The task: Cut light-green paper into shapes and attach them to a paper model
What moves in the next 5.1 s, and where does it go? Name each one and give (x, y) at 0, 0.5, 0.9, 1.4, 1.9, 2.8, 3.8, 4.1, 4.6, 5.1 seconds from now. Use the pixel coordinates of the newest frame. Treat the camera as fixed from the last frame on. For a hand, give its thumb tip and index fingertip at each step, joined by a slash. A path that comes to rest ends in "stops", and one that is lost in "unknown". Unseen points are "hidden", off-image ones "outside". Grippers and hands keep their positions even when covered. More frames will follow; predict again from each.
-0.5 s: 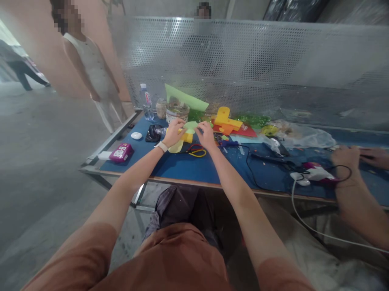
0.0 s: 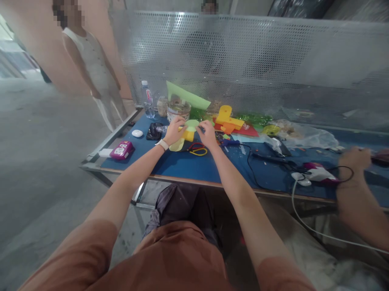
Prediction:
right hand: (194, 124)/(196, 130) (194, 125)/(196, 130) (198, 121)/(200, 127) (193, 124)/(196, 130) (196, 123)/(199, 129) (195, 122)/(199, 129) (188, 127)/(195, 133) stops

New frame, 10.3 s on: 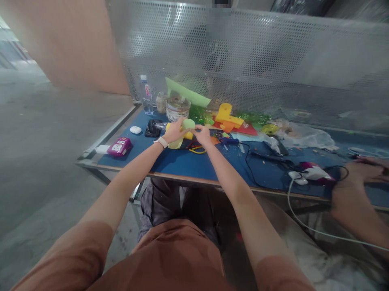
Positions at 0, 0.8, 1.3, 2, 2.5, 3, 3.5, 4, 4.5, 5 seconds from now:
left hand: (189, 130)/(187, 120) (190, 130)/(187, 120) (189, 130)/(187, 120) (190, 129)/(187, 120) (189, 130)/(187, 120) (188, 130)/(187, 119) (188, 130)/(187, 120) (187, 130)/(187, 120) (182, 128)/(185, 119) (177, 124)/(181, 116)

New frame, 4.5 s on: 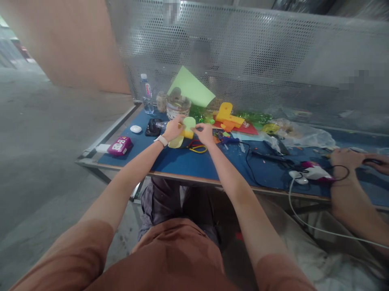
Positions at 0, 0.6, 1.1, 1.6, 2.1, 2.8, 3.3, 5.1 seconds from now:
scissors with yellow and red handles: (196, 148) (196, 148) (196, 148) (196, 148) (196, 148) (214, 164) (218, 165) hidden
right hand: (186, 125)/(193, 130) (192, 124)/(197, 128) (193, 126)/(199, 129) (188, 132)/(194, 122) (191, 139)/(195, 139) (220, 162)/(211, 165) (225, 165)/(218, 165) unknown

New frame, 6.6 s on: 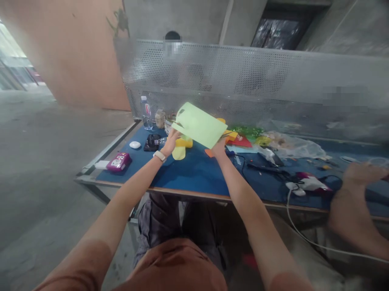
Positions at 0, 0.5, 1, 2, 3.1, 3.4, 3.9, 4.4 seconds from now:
large light-green paper sheet: (199, 124) (186, 143) (192, 153) (185, 144) (186, 139) (187, 135) (184, 125) (183, 121)
scissors with yellow and red handles: hidden (215, 138) (220, 138) (202, 148) (192, 152) (192, 149) stops
right hand: (206, 131)/(213, 134) (208, 137)/(214, 141) (210, 135)/(219, 140) (190, 143)/(199, 147) (179, 153)/(191, 153) (180, 150)/(190, 156) (177, 151)/(188, 160) (176, 147)/(187, 158)

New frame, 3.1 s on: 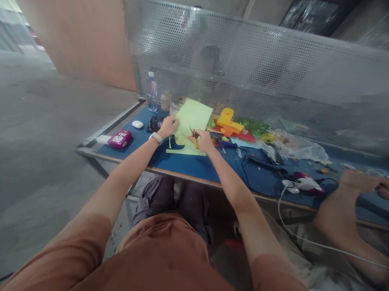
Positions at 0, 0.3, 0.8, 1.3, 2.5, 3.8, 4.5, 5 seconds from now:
large light-green paper sheet: (191, 124) (192, 120) (190, 109) (190, 104) (195, 116) (190, 96) (194, 98) (193, 100)
left hand: (179, 122)/(179, 123) (180, 119)/(178, 121) (178, 108)/(177, 110) (176, 107)/(177, 111) (184, 131)/(181, 131) (187, 119)/(182, 128) (187, 121)/(184, 125) (184, 122)/(179, 129)
right hand: (181, 138)/(194, 139) (183, 134)/(192, 142) (181, 135)/(190, 146) (180, 131)/(189, 144) (183, 129)/(191, 142) (181, 131)/(190, 143) (183, 129)/(193, 140) (184, 129)/(194, 140)

